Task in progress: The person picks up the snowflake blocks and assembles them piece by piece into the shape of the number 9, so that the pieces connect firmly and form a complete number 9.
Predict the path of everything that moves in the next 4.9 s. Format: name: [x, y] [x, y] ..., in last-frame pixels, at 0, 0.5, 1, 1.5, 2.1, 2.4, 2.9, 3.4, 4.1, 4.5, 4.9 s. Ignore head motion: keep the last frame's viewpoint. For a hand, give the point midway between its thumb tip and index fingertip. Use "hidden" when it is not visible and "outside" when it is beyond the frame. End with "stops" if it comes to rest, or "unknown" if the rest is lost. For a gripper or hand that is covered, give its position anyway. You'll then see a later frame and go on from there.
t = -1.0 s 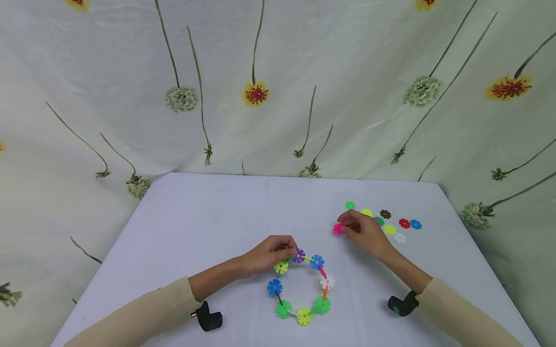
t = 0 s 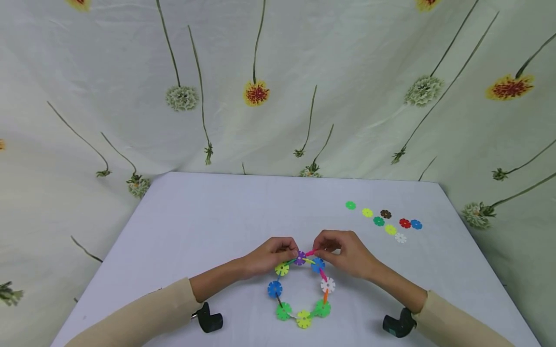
light green snowflake block: [351, 205] [351, 205] [351, 205] [351, 205] [351, 204] [351, 203] [349, 202] [343, 216] [326, 246] [319, 250] [317, 251]
right hand: [302, 253] [301, 257] [303, 254] [321, 229] [340, 204] [339, 202] [337, 202] [331, 214] [314, 239] [308, 244] [306, 246]

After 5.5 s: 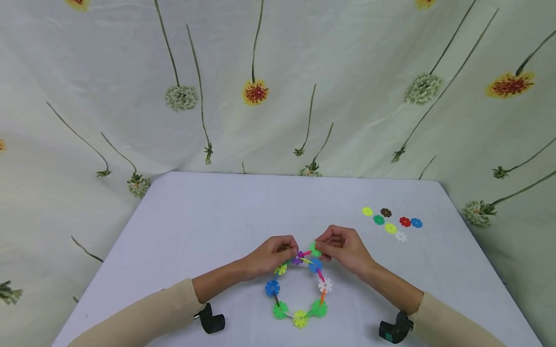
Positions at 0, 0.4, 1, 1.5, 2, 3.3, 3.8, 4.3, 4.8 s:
multicolored ring of snowflake blocks: [299, 287] [300, 286] [299, 291] [302, 286] [304, 287] [307, 284] [311, 288] stops
left hand: [287, 254] [289, 252] [289, 256] [291, 252] [289, 253] [287, 251] [297, 246] stops
right hand: [305, 244] [306, 243] [306, 246] [308, 245] [309, 242] [308, 254] [308, 256] [307, 256] [333, 228]

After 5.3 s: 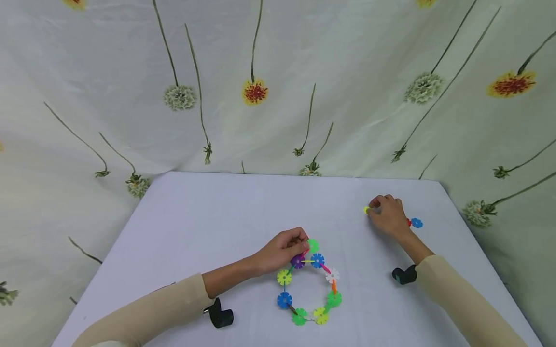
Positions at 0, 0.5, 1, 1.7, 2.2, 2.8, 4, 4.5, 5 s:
yellow snowflake block: [367, 210] [364, 211] [347, 219] [321, 240] stops
dark green snowflake block: [379, 220] [379, 220] [379, 220] [379, 220] [379, 220] [379, 220] [379, 218] [378, 218] [367, 221]
right hand: [358, 208] [355, 208] [336, 216] [313, 237] [310, 242] [310, 244] [367, 218] [366, 217] [355, 219]

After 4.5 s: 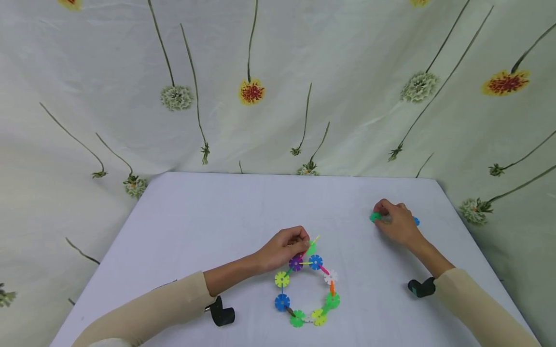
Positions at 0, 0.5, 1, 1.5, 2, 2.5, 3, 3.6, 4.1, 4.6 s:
dark green snowflake block: [375, 217] [364, 220] [333, 232] [323, 232] [320, 235] stops
yellow snowflake block: [388, 226] [388, 226] [388, 226] [388, 226] [388, 226] [388, 226] [388, 226] [387, 226] [381, 219] [339, 225]
right hand: [364, 216] [352, 218] [322, 228] [313, 228] [310, 231] [308, 230] [334, 224] [379, 225] [373, 218] [330, 223]

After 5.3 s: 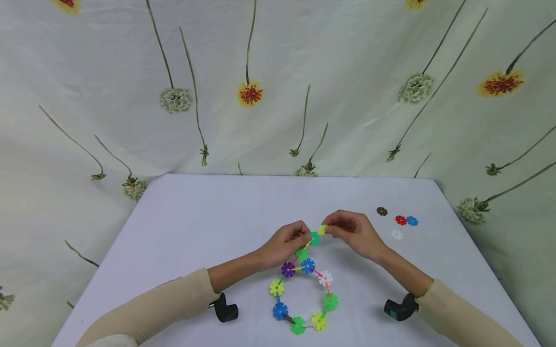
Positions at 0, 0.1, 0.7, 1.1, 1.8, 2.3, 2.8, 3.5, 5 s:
white snowflake block: [397, 234] [397, 234] [397, 234] [397, 234] [397, 234] hidden hidden [376, 225] [326, 228]
right hand: [314, 227] [313, 228] [316, 233] [316, 235] [317, 234] [360, 231] [386, 233] [365, 222] [316, 225]

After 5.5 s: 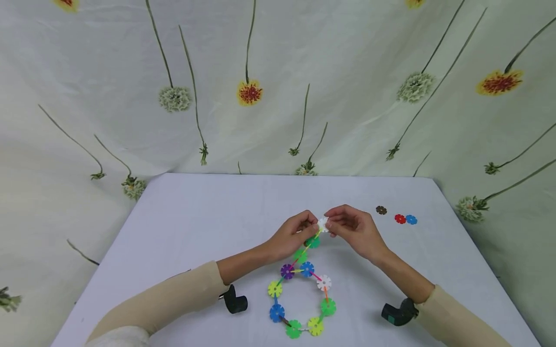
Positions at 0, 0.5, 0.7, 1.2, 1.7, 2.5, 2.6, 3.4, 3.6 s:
brown snowflake block: [381, 209] [381, 209] [381, 208] [381, 207] [369, 208] [332, 225] [330, 226] [327, 229] [326, 230]
right hand: [316, 220] [335, 215] [357, 209] [371, 208] [360, 207] [324, 224] [322, 226] [320, 230] [320, 231]

